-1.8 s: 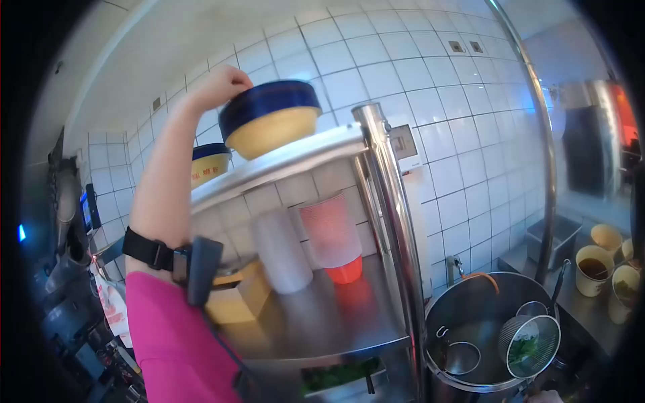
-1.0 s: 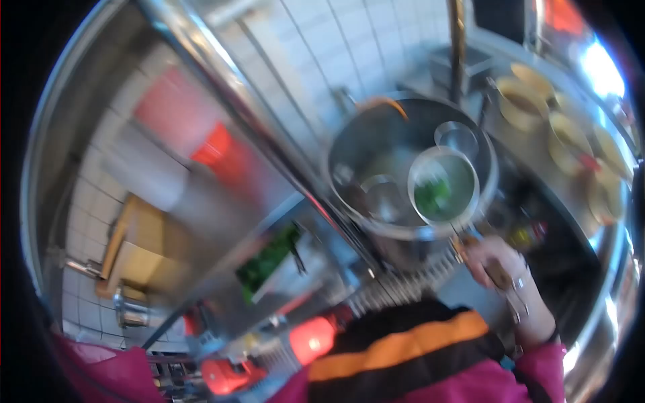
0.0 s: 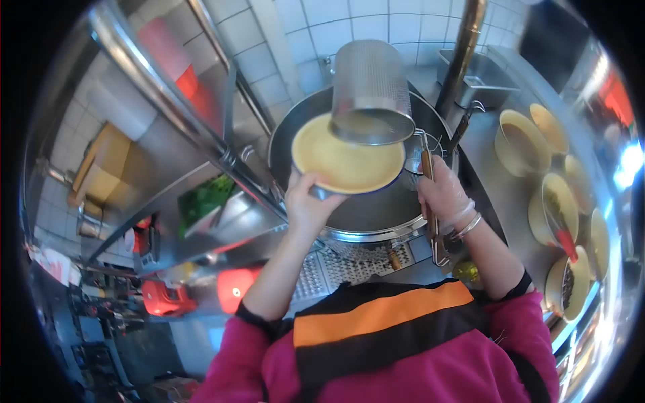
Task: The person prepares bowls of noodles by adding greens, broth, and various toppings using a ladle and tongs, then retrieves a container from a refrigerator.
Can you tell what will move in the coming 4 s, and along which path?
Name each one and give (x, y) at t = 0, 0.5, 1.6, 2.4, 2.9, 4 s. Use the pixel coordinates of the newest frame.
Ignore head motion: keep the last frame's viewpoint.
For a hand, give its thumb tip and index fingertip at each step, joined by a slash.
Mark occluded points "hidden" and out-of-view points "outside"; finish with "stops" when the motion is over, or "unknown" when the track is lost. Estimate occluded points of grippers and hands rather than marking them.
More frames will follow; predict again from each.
yellow enamel noodle bowl with blue rim: (348, 154) (353, 147) (347, 188) (250, 264) (425, 257) (529, 160)
noodle strainer basket with wooden handle: (371, 96) (366, 78) (394, 63) (370, 200) hidden (380, 199)
left hand: (347, 195)/(326, 185) (353, 186)/(331, 177) (331, 228)/(314, 219) (209, 298)/(205, 302) (316, 263)/(301, 265) (520, 184)/(514, 171)
right hand: (422, 183)/(422, 175) (430, 176)/(434, 152) (443, 153)/(431, 151) (376, 210)/(370, 231) (544, 201)/(540, 196) (592, 192)/(590, 194)

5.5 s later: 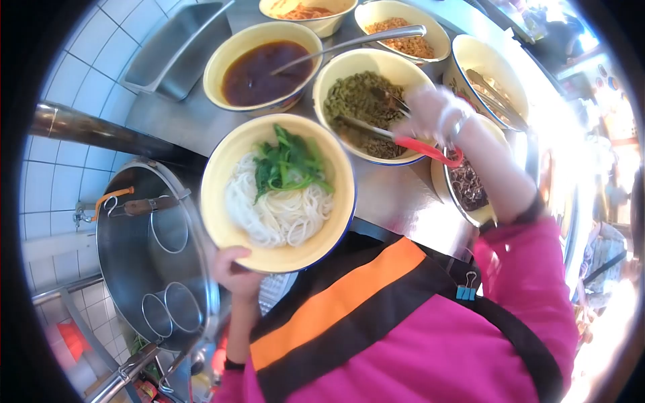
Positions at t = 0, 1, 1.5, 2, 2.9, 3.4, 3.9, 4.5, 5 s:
yellow enamel noodle bowl with blue rim: (278, 193) (317, 169) (395, 154) (389, 163) (434, 177) (406, 197) (382, 122) (360, 122) (378, 125)
red-handled tongs: (403, 131) (410, 85) (448, 133) (480, 168) (566, 167) (478, 204) (484, 49) (471, 33) (459, 21)
left hand: (270, 252)/(246, 251) (321, 223)/(289, 215) (378, 206)/(357, 188) (360, 221)/(337, 197) (404, 215)/(391, 194) (375, 232)/(360, 217) (359, 177)/(333, 157) (329, 164)/(315, 154) (346, 165)/(329, 150)
right hand: (397, 121)/(407, 101) (445, 112)/(435, 91) (492, 168)/(488, 121) (497, 187)/(501, 178) (580, 232)/(591, 202) (507, 260)/(519, 214) (511, 81)/(509, 63) (438, 46)/(436, 43) (484, 46)/(486, 42)

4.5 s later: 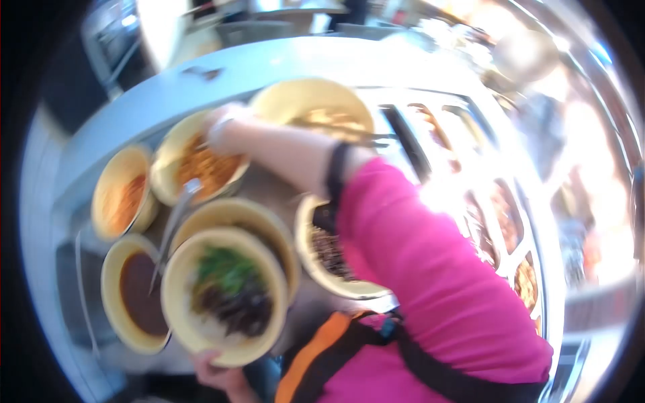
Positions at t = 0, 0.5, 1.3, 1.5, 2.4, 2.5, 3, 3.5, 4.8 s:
yellow enamel noodle bowl with blue rim: (224, 296) (237, 289) (244, 322) (238, 322) (238, 329) (239, 330) (262, 323) (233, 345) (189, 334)
red-handled tongs: (227, 125) (210, 121) (272, 326) (283, 326) (379, 247) (379, 247) (379, 247) (379, 247) (137, 190)
left hand: (233, 349)/(217, 354) (243, 341)/(223, 341) (241, 367)/(233, 366) (241, 367)/(228, 375) (233, 374)/(223, 380) (232, 375)/(223, 381) (252, 370)/(241, 370) (236, 397)/(219, 399) (222, 379)/(201, 385)
right hand: (229, 146)/(228, 142) (242, 136)/(246, 120) (338, 349)/(304, 317) (370, 341)/(346, 310) (473, 190)/(477, 178) (514, 208)/(503, 191) (533, 346)/(536, 331) (451, 231)/(449, 205) (146, 181)/(143, 168)

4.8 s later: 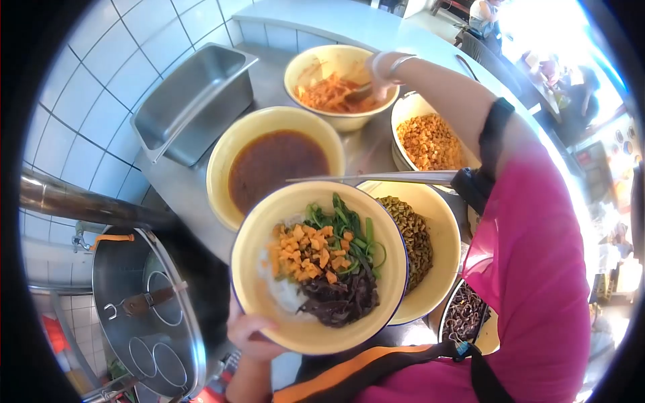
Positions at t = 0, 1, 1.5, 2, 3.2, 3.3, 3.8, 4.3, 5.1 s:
yellow enamel noodle bowl with blue rim: (319, 267) (305, 197) (313, 162) (390, 304) (440, 317) (443, 311) (454, 304) (456, 310) (451, 328)
red-handled tongs: (361, 93) (367, 85) (385, 40) (511, 276) (452, 357) stops
plain steel tongs: (517, 223) (517, 223) (517, 223) (517, 223) (510, 211) (510, 207) (514, 223) (513, 223) (546, 284)
left hand: (307, 332)/(274, 317) (294, 258)/(259, 245) (306, 213)/(277, 201) (349, 338)/(322, 324) (392, 363)/(378, 342) (400, 354)/(385, 333) (415, 346)/(405, 323) (417, 354)/(408, 330) (408, 355)/(402, 339)
right hand: (380, 97)/(386, 85) (395, 80)/(390, 73) (446, 48)/(437, 41) (536, 331)/(534, 291) (528, 243)/(532, 238) (528, 238)/(532, 229) (535, 249)/(538, 235) (532, 249)/(532, 242) (548, 333)/(560, 310)

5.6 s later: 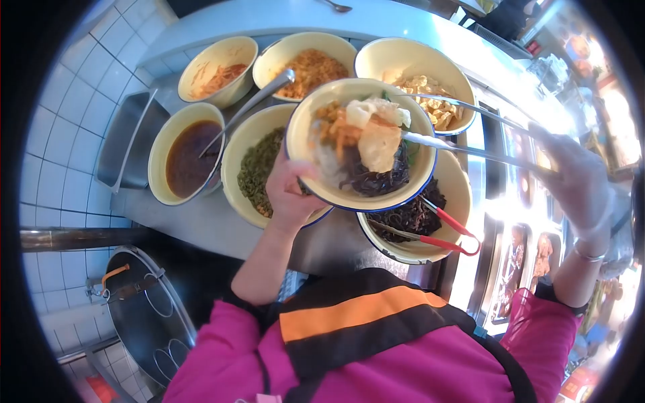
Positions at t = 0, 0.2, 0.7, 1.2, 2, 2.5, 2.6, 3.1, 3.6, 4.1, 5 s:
yellow enamel noodle bowl with blue rim: (361, 144) (350, 149) (324, 168) (334, 157) (337, 163) (272, 297) (269, 347) outside outside outside outside
plain steel tongs: (476, 131) (491, 88) (427, 95) (436, 83) (432, 91) hidden hidden hidden hidden hidden hidden
left hand: (342, 198)/(318, 173) (334, 198)/(306, 177) (308, 211)/(280, 198) (321, 204)/(291, 186) (324, 226)/(292, 205) outside/(240, 392) outside unknown
right hand: (543, 166)/(536, 123) (540, 144)/(535, 103) (462, 103)/(452, 92) (491, 118)/(482, 93) (471, 113)/(468, 95) (310, 265)/(289, 243) (291, 390)/(245, 366) outside outside outside outside

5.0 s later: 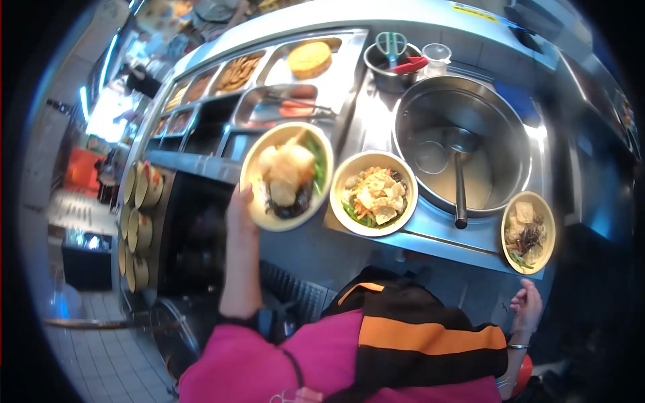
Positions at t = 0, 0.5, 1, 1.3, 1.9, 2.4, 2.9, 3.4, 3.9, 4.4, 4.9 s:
yellow enamel noodle bowl with blue rim: (286, 176) (289, 167) (294, 168) (300, 163) stops
large soup ladle with dark handle: (460, 173) (460, 173) (460, 173) (460, 173) (481, 172) (497, 169) (510, 174) stops
reddish-brown wooden ladle: hidden hidden hidden hidden (613, 100) (593, 85) (602, 87) (603, 96) (607, 89) (600, 85) (600, 86)
left hand: (251, 183)/(255, 171) (254, 174)/(256, 166) (244, 180)/(241, 173) (332, 238)/(339, 232) (470, 206)/(455, 192) (480, 190)/(481, 199) (497, 206)/(492, 208) stops
right hand: (532, 284)/(525, 282) (497, 267)/(490, 267) (485, 269)/(479, 269) (540, 288)/(533, 293) (625, 129)/(623, 127) (608, 108)/(608, 107) unknown

